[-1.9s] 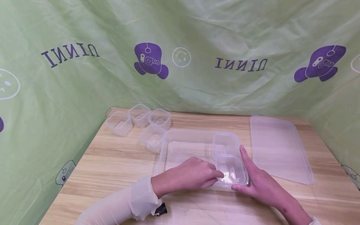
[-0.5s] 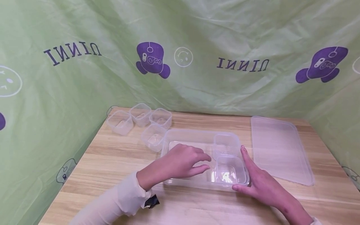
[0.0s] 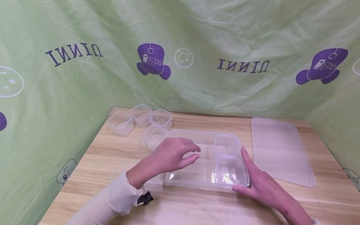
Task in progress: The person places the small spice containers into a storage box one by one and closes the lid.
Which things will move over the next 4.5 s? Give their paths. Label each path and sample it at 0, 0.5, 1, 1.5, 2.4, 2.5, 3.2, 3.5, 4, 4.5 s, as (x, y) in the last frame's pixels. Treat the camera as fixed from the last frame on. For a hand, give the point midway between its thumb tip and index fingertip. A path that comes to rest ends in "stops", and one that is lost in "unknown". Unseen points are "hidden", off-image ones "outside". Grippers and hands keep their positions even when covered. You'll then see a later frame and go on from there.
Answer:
left hand: (199, 156) (186, 145) (170, 135) (153, 130) (142, 133) (142, 133) (142, 139) (143, 141) (143, 142) (143, 145)

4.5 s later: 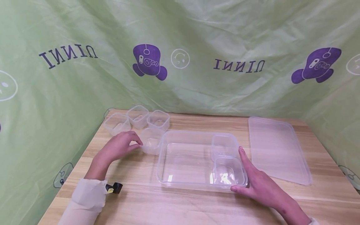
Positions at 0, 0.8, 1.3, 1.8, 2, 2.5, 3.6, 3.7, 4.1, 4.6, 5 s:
small clear plastic container: (151, 141) (150, 142) (147, 140) (147, 137) (147, 136) (151, 135) (168, 140) (170, 140) (179, 144) (185, 146) (191, 147)
left hand: (140, 147) (140, 146) (137, 143) (137, 143) (138, 142) (142, 143) (157, 148) (160, 149) (169, 152) (176, 153) (179, 154)

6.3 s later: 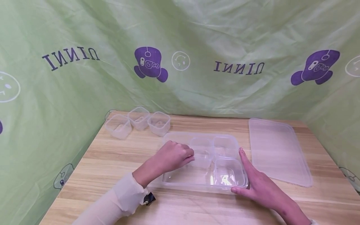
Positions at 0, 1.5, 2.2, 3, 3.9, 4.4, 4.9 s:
left hand: (191, 160) (194, 157) (196, 156) (188, 151) (156, 139) (137, 130) (125, 127)

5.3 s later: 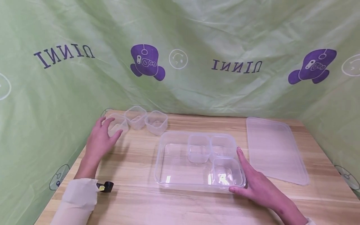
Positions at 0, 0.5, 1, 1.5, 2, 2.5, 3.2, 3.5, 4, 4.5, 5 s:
left hand: (116, 125) (111, 124) (109, 124) (111, 128) (111, 131) (111, 131) (109, 133) (109, 133) (109, 134) (110, 134) (113, 132)

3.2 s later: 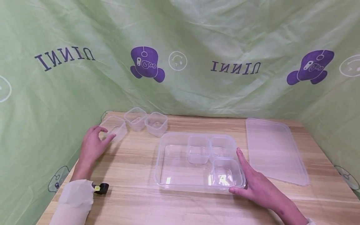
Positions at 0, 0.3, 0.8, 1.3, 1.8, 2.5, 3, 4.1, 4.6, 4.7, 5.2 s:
small clear plastic container: (113, 129) (113, 128) (113, 129) (115, 129) (118, 127) (139, 129) (152, 133) (183, 158) (188, 163) (189, 164) (194, 170)
left hand: (109, 134) (109, 134) (109, 136) (110, 135) (113, 133) (132, 137) (144, 146) (172, 171) (176, 174) (177, 175) (182, 179)

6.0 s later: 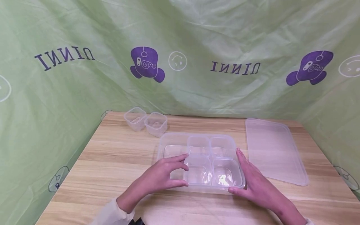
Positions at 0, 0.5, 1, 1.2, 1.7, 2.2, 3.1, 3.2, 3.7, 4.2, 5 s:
left hand: (187, 179) (190, 179) (191, 179) (191, 179) (192, 178) (192, 178) (172, 157) (167, 155) (150, 142) (145, 133) (150, 129)

